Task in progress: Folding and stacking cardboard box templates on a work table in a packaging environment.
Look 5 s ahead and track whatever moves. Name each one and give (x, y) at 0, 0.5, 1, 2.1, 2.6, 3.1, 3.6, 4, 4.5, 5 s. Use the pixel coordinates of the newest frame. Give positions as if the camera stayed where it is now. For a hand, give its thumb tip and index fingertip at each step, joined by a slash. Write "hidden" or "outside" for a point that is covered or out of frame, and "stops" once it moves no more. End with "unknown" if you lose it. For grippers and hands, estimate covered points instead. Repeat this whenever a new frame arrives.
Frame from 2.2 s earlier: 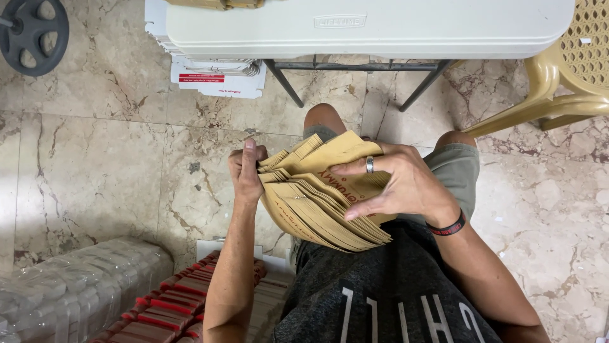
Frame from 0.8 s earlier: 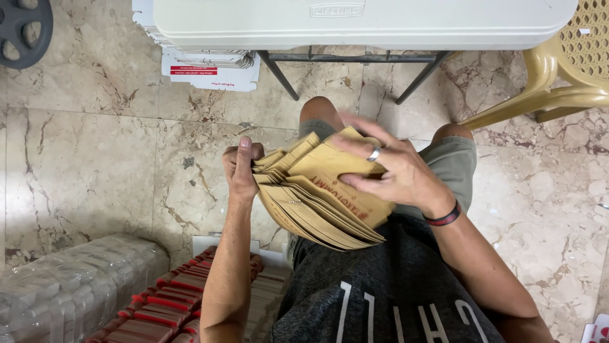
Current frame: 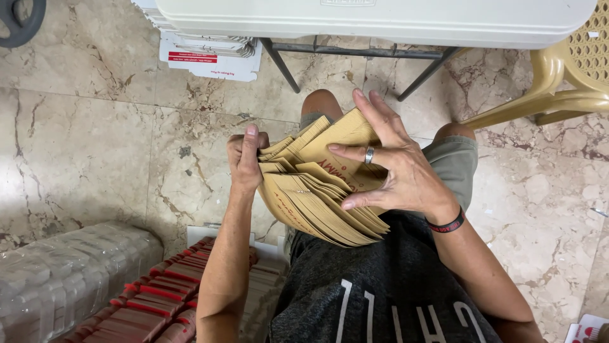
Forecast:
left hand: (253, 127)/(249, 159) (257, 126)/(252, 160) (258, 126)/(253, 159) (260, 126)/(255, 160) (260, 127)/(256, 159) (264, 123)/(256, 156) (265, 125)/(257, 158) (265, 124)/(256, 156) (268, 121)/(259, 154) (265, 126)/(259, 159)
right hand: (342, 209)/(332, 148) (355, 167)/(326, 154) (339, 207)/(327, 154) (335, 211)/(322, 156) (336, 200)/(324, 153) (342, 211)/(319, 156) (336, 209)/(320, 158) (337, 198)/(324, 151) (333, 219)/(315, 156) (333, 211)/(316, 161)

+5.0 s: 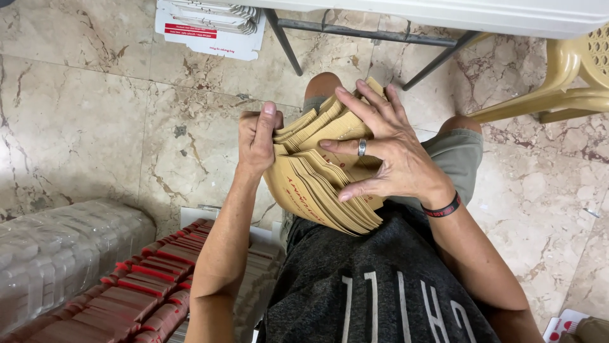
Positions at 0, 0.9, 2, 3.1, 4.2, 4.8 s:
stack of brown Takoyummy box templates: (325, 160) (326, 160) (328, 160) (329, 160) (332, 157) (335, 171)
left hand: (270, 106)/(261, 142) (274, 103)/(264, 139) (277, 101)/(268, 139) (281, 103)/(271, 140) (283, 102)/(273, 138) (289, 97)/(277, 134)

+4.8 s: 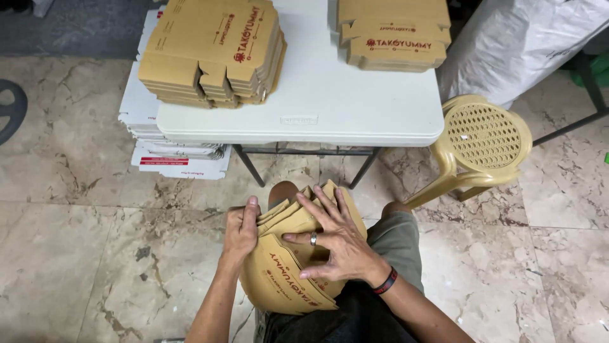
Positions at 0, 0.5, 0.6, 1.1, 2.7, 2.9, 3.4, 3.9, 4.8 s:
stack of brown Takoyummy box templates: (297, 252) (297, 259) (293, 261) (315, 252) (352, 224) (326, 228) (388, 90) (392, 91) (411, 85)
left hand: (254, 200)/(246, 230) (266, 200)/(264, 229) (276, 198)/(272, 232) (323, 242)/(328, 216) (313, 232)/(317, 230) (292, 244)/(289, 226) (322, 138)/(319, 112) (342, 107)/(325, 84) (354, 121)/(333, 86)
right hand: (299, 274)/(284, 237) (310, 247)/(296, 236) (314, 247)/(307, 203) (339, 224)/(343, 215) (381, 193)/(370, 168) (380, 221)/(355, 217) (447, 137)/(455, 86) (447, 127)/(458, 103) (463, 120)/(462, 122)

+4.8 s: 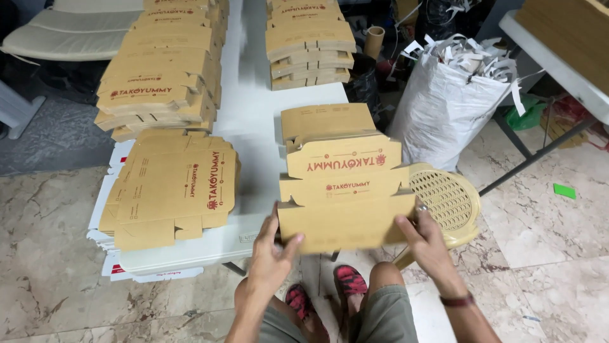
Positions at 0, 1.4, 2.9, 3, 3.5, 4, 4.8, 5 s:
stack of brown Takoyummy box templates: (169, 186) (169, 186) (168, 182) (168, 182) (167, 176) (158, 74) (131, 103) (129, 110)
left hand: (301, 234)/(280, 202) (309, 213)/(288, 202) (149, 186)/(125, 174) (149, 186)/(126, 174) (148, 183)/(122, 175) (102, 119)/(7, 34) (110, 150)/(84, 120) (112, 150)/(86, 120)
right hand: (397, 216)/(398, 215) (380, 199)/(383, 202) (212, 179)/(224, 185) (210, 178)/(222, 182) (180, 154)/(201, 168) (204, 88)/(242, 82) (167, 100)/(169, 77) (172, 107)/(165, 77)

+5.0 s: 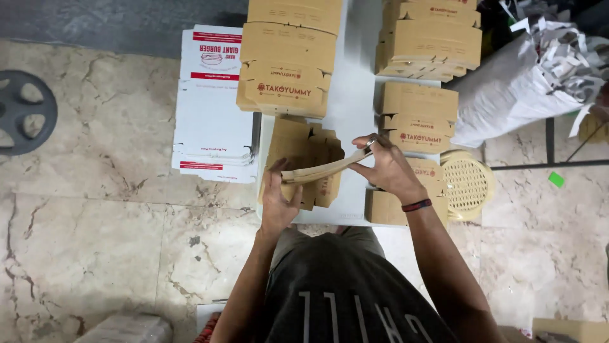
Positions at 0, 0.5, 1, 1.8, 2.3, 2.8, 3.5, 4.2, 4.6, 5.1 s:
stack of brown Takoyummy box templates: (325, 170) (325, 172) (314, 179) (375, 184) (367, 203) (376, 223) (353, 225) (385, 271) (388, 266) (390, 250)
left hand: (300, 184)/(287, 162) (290, 186)/(281, 160) (293, 188)/(289, 175) (366, 175)/(342, 188) (336, 156)/(337, 153) (381, 112)/(362, 140) (344, 107)/(317, 148) (354, 127)/(329, 172) (363, 126)/(339, 171) (353, 113)/(330, 155)
right hand: (351, 167)/(353, 146) (359, 167)/(368, 133) (325, 186)/(334, 171) (405, 190)/(425, 191) (420, 147)/(406, 158) (376, 176)/(390, 160) (498, 269)/(431, 232) (434, 325)/(424, 301) (438, 298)/(439, 269) (449, 282)/(434, 261)

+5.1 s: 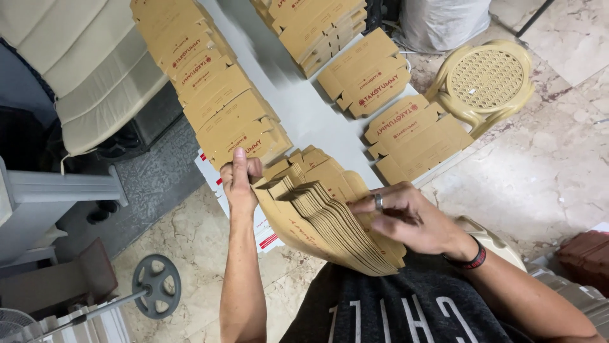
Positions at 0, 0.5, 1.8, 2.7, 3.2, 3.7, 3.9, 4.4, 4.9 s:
stack of brown Takoyummy box templates: (328, 225) (311, 221) (308, 200) (306, 216) (311, 218) (307, 207) stops
left hand: (236, 151)/(254, 186) (223, 156)/(240, 190) (224, 138)/(240, 173) (225, 147)/(244, 184) (228, 147)/(247, 183) (229, 148)/(244, 183) (223, 153)/(239, 189) (222, 155)/(240, 189) (224, 149)/(242, 183)
right hand: (366, 221)/(346, 213) (333, 239)/(323, 218) (327, 211)/(316, 198) (316, 225)/(312, 224) (319, 218)/(327, 223) (322, 213)/(325, 215) (318, 229)/(323, 219) (318, 235)/(312, 213) (323, 215)/(306, 159)

